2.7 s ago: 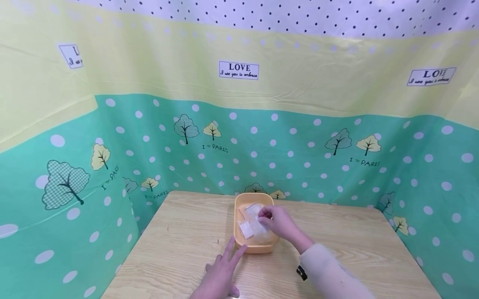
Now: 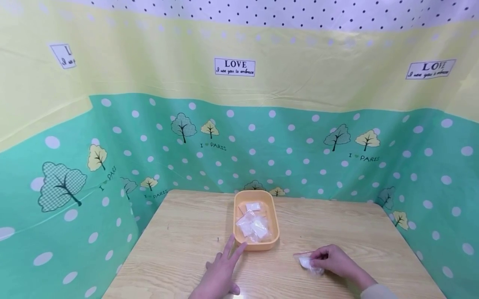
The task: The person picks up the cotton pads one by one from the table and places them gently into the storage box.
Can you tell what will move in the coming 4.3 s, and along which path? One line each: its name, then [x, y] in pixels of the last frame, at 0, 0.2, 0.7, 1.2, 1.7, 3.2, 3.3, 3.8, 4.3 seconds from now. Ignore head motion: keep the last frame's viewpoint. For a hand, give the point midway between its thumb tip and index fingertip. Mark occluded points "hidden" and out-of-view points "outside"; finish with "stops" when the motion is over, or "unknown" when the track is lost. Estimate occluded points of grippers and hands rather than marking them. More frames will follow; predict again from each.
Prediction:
cotton pad in clear wrapper: [308, 262] [308, 261] [308, 261] [309, 260] [308, 259] [267, 211] [264, 213] [266, 215] [263, 218]
right hand: [310, 265] [310, 264] [310, 262] [310, 262] [310, 261] [269, 214] [268, 216] stops

